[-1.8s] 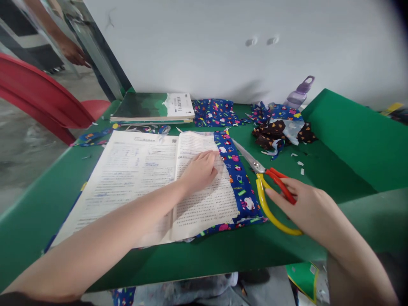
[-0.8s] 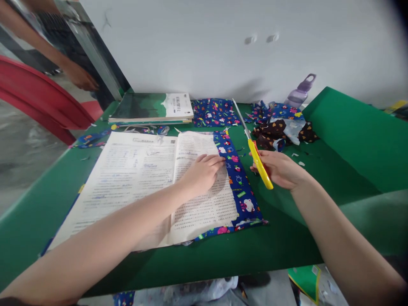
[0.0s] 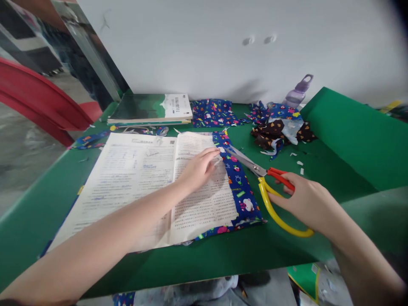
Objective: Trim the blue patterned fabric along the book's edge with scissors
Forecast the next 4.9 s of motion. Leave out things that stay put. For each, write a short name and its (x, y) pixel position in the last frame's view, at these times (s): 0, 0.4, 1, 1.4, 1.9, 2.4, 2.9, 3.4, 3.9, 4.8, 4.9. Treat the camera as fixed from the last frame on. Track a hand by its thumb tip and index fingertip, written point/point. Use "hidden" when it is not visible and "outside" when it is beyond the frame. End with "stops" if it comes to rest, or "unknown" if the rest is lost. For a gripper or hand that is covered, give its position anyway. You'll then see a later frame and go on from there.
large scissors with yellow and red handles: (265, 176) (262, 181) (253, 182) (248, 183) (250, 188) (273, 167) (277, 158) (268, 169) (252, 184) (241, 178) (241, 178)
right hand: (267, 192)/(277, 181) (265, 199)/(277, 185) (254, 202)/(270, 188) (251, 201)/(265, 190) (253, 208)/(268, 197) (277, 178)/(267, 175) (279, 174)/(268, 167) (266, 193)/(269, 181) (253, 207)/(268, 187) (242, 200)/(257, 189) (242, 199)/(257, 189)

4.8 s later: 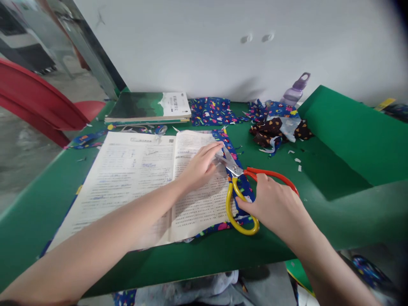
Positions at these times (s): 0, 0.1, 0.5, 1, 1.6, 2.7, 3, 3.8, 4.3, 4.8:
large scissors with yellow and red handles: (241, 175) (241, 175) (242, 175) (242, 175) (243, 175) (241, 177) (241, 177) (245, 174) (255, 149) (250, 143)
left hand: (211, 164)/(227, 145) (211, 164)/(227, 146) (211, 163)/(226, 146) (210, 162)/(222, 145) (209, 163)/(215, 146) (211, 163)/(219, 149) (210, 163)/(220, 149) (209, 162)/(217, 145) (211, 163)/(218, 155) (211, 162)/(217, 155)
right hand: (242, 196)/(257, 186) (242, 195)/(256, 186) (244, 195)/(257, 188) (246, 194)/(257, 188) (246, 194)/(259, 189) (246, 194)/(257, 191) (246, 195)/(256, 193) (253, 186)/(259, 195) (262, 163)/(255, 157) (253, 156)/(248, 150)

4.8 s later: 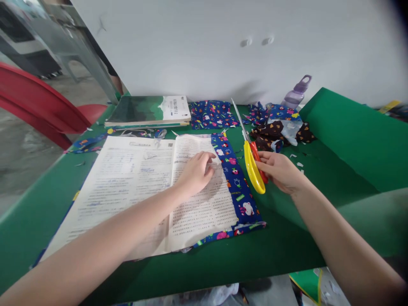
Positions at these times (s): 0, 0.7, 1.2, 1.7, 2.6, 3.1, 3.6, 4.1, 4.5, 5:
large scissors with yellow and red handles: (250, 148) (278, 140) (278, 141) (261, 153) (240, 168) (235, 165) stops
left hand: (210, 168)/(216, 160) (218, 174)/(226, 173) (215, 164)/(221, 157) (212, 151)/(217, 148) (207, 148)/(217, 148) (207, 148)/(217, 148) (208, 148)/(217, 149) (208, 148)/(216, 148) (206, 147)/(213, 140) (206, 147)/(211, 139)
right hand: (253, 162)/(247, 156) (306, 148)/(272, 157) (308, 151)/(269, 162) unknown

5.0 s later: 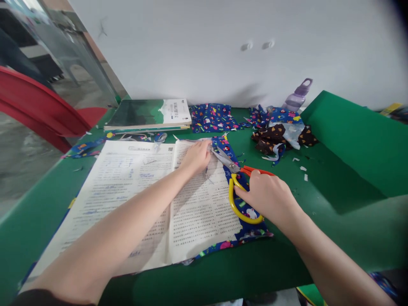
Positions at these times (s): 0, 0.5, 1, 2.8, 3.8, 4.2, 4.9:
large scissors with yellow and red handles: (238, 173) (238, 173) (238, 173) (251, 153) (249, 152) (250, 152) (244, 164)
left hand: (207, 152)/(213, 144) (207, 152)/(213, 143) (208, 152)/(213, 144) (210, 154)/(218, 158) (209, 155)/(215, 145) (208, 155)/(214, 146) (206, 153)/(213, 148)
right hand: (238, 185)/(253, 185) (240, 185)/(254, 185) (240, 185)/(253, 186) (258, 161)/(249, 165) (252, 163)/(247, 167) (256, 158)/(253, 167) (246, 181)/(259, 168)

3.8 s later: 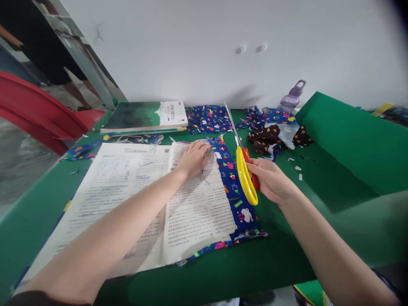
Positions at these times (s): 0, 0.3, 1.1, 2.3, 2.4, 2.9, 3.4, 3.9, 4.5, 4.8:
large scissors with yellow and red handles: (242, 153) (243, 152) (239, 164) (230, 163) (230, 162) (227, 163) (228, 165) (228, 165) (234, 168) (236, 168)
right hand: (244, 163)/(240, 167) (248, 158)/(246, 168) (240, 181)/(253, 169) (233, 180)/(245, 166) (233, 178)/(244, 165) (228, 179)/(241, 170) (229, 180)/(242, 175) (228, 178)/(241, 176) (236, 182)/(251, 183) (237, 183)/(254, 184)

